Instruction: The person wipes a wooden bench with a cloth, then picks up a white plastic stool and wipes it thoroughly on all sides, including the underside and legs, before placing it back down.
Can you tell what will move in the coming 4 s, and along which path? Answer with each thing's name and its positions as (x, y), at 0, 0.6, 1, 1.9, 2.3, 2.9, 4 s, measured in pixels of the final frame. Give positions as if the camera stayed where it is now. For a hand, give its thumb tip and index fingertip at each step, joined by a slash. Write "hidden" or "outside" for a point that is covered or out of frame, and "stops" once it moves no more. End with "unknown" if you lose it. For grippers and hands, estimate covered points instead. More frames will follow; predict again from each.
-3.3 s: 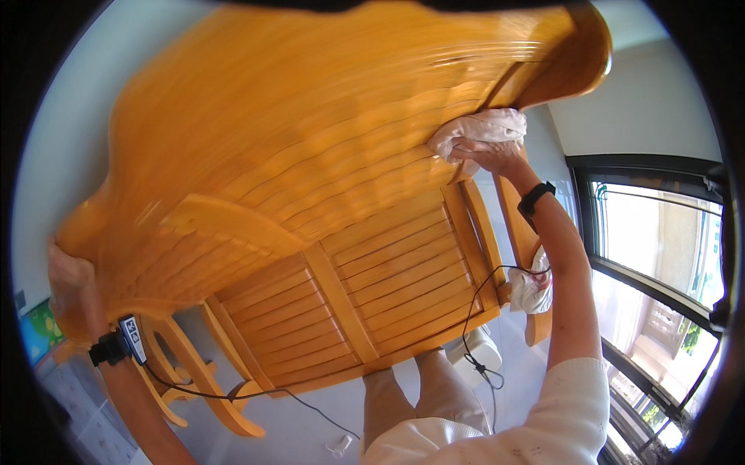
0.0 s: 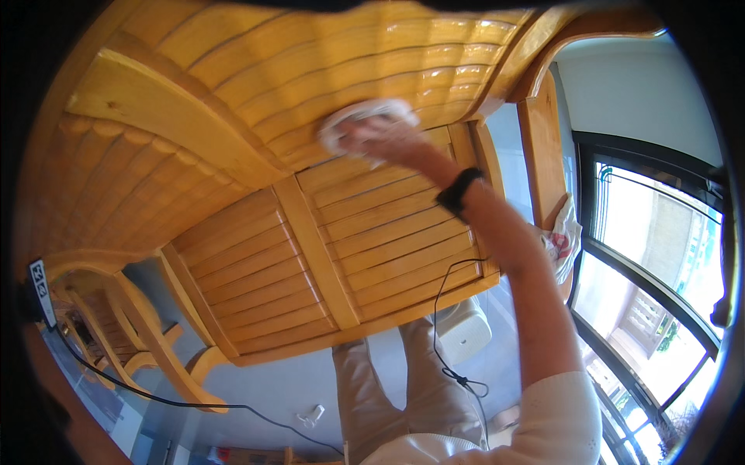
pale pink cloth: (367, 120) (450, 119) (331, 165) (417, 135) (333, 164) (354, 237) (509, 74)
right hand: (365, 146)/(341, 144) (443, 123)/(461, 100) (312, 171)/(336, 143) (439, 113)/(435, 106) (357, 137)/(342, 136) (382, 222)/(360, 215) (510, 79)/(518, 53)

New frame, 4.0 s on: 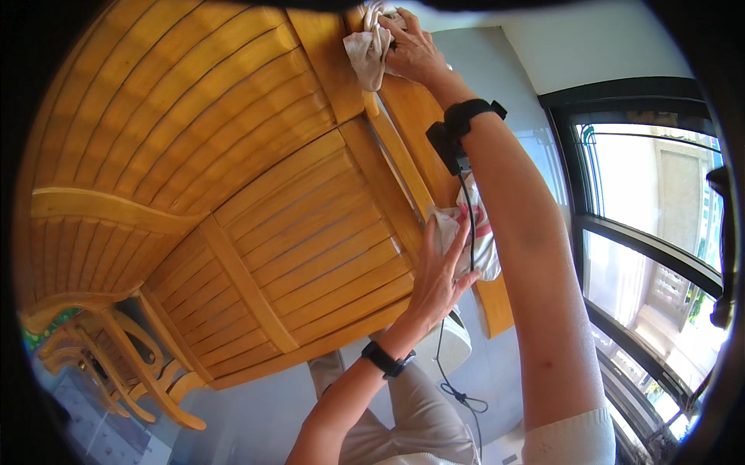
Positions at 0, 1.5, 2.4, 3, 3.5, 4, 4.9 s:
pale pink cloth: (372, 44) (425, 138) (494, 307) (448, 195) (489, 288) (498, 285) (397, 385)
white cloth with red markings: (470, 232) (501, 308) (388, 361) (424, 110) (445, 128) (450, 143) (450, 143)
left hand: (477, 274)/(472, 219) (489, 340)/(487, 310) (336, 391)/(350, 364) (402, 127)/(418, 101) (415, 150)/(439, 101) (328, 311)/(334, 287) (371, 332)/(365, 327)
right hand: (376, 50)/(373, 18) (418, 183)/(415, 136) (479, 338)/(482, 327) (399, 203)/(406, 174) (459, 323)/(464, 315) (471, 275)/(500, 263) (394, 395)/(404, 384)

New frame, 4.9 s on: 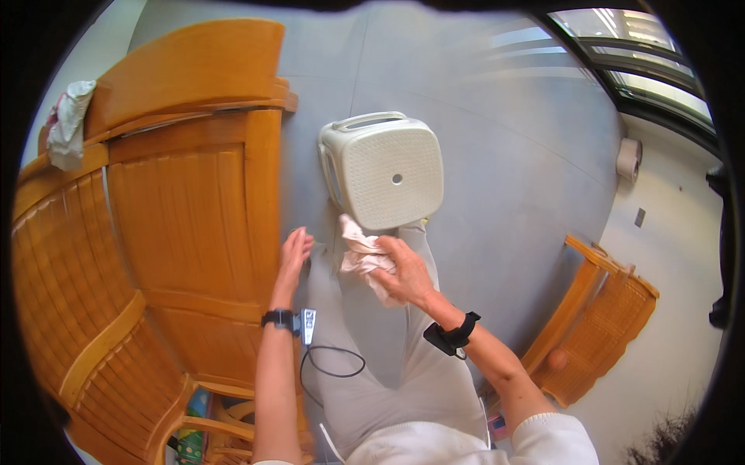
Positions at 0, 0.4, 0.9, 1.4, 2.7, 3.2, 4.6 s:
pale pink cloth: (367, 256) (379, 201) (376, 164) (397, 213) (455, 210) (517, 231) (603, 134)
white plastic stool: (384, 171) (384, 171) (388, 168) (387, 170) (411, 172) (504, 146) (629, 74)
left hand: (299, 229)/(305, 229) (310, 183)/(327, 185) (321, 165)/(333, 170) (323, 170)/(334, 176) (355, 147)/(366, 159) (445, 180)/(444, 195) (660, 154)/(629, 158)
right hand: (375, 270)/(377, 246) (355, 228)/(345, 213) (379, 168)/(370, 149) (389, 236)/(383, 223) (463, 202)/(473, 198) (548, 214)/(533, 201) (585, 125)/(579, 111)

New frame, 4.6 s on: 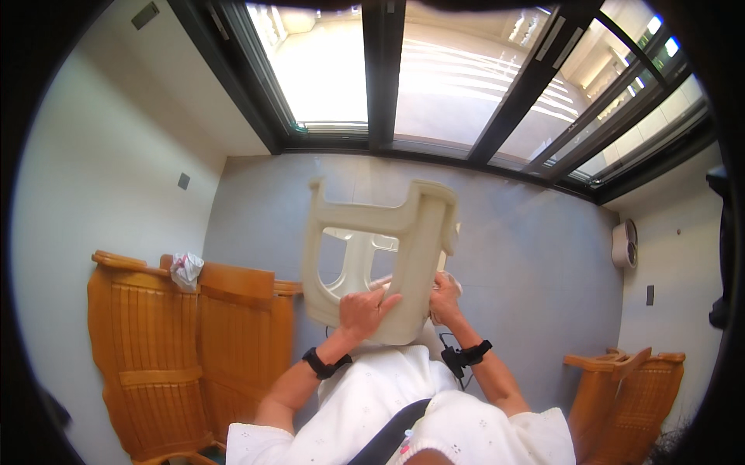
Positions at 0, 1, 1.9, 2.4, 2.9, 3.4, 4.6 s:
pale pink cloth: (449, 282) (434, 213) (434, 269) (450, 203) (449, 177) (434, 230) outside
white plastic stool: (378, 262) (394, 252) (387, 242) (392, 244) (398, 253) (368, 273) (433, 452)
left hand: (400, 295)/(379, 307) (428, 281)/(410, 296) (419, 284)/(404, 292) (424, 282)/(407, 292) (447, 280)/(430, 290) (425, 297)/(411, 306) (282, 386)/(278, 359)
right hand: (424, 285)/(423, 276) (442, 219)/(438, 200) (437, 288)/(437, 262) (462, 184)/(462, 170) (444, 181)/(450, 169) (439, 248)/(441, 237) outside

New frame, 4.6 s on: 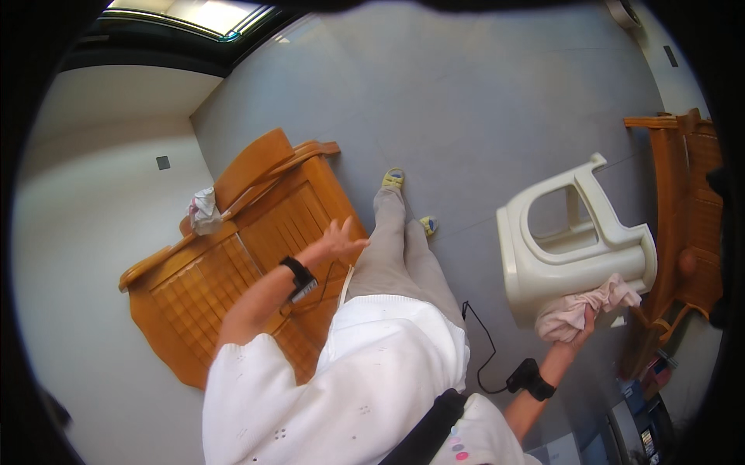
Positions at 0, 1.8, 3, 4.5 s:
pale pink cloth: (582, 309) (561, 325) (495, 390) (528, 276)
white plastic stool: (573, 244) (557, 250) (504, 331) (503, 212)
left hand: (369, 244)/(348, 218) (202, 262)/(196, 264) (333, 210)/(335, 202) (450, 247)/(455, 226)
right hand: (590, 306)/(588, 295) (572, 322)/(573, 314) (486, 390)/(505, 394) (523, 280)/(540, 267)

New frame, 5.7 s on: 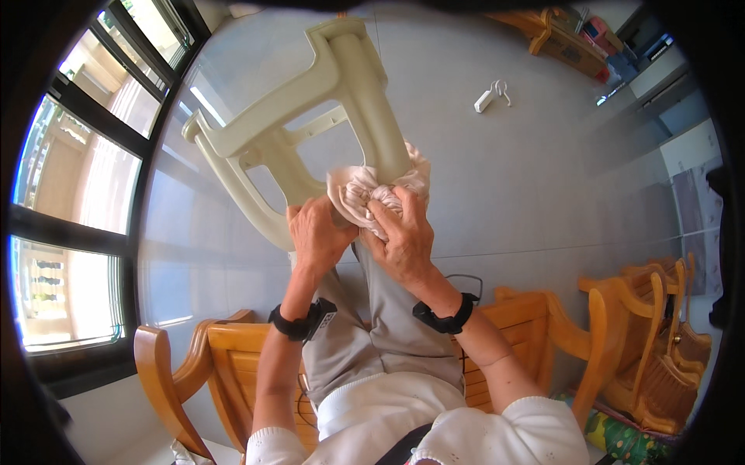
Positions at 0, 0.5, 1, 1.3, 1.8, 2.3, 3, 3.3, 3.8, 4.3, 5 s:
pale pink cloth: (378, 192) (377, 120) (393, 193) (386, 146) (452, 146) (447, 192) (416, 177) (400, 183) (387, 203) (404, 205) (397, 217)
white plastic stool: (309, 145) (321, 146) (316, 141) (321, 150) (321, 156) (329, 162) (323, 169) (319, 174) (317, 179) stops
left hand: (360, 223)/(345, 205) (368, 242)/(344, 227) (358, 247)/(337, 228) (361, 253)/(339, 235) (346, 265)/(325, 249) (350, 271)/(330, 255) (344, 277)/(327, 259) (344, 225)/(350, 218) (345, 217)/(346, 227) (353, 227)/(355, 227) (326, 225)/(337, 227)
right hand: (366, 227)/(370, 203) (384, 117)/(381, 92) (387, 222)/(387, 194) (386, 147)/(388, 123) (481, 136)/(464, 125) (452, 208)/(439, 181) (405, 160)/(418, 145) (392, 172)/(390, 157) (353, 221)/(381, 181) (366, 219)/(386, 184) (370, 249)/(369, 230)

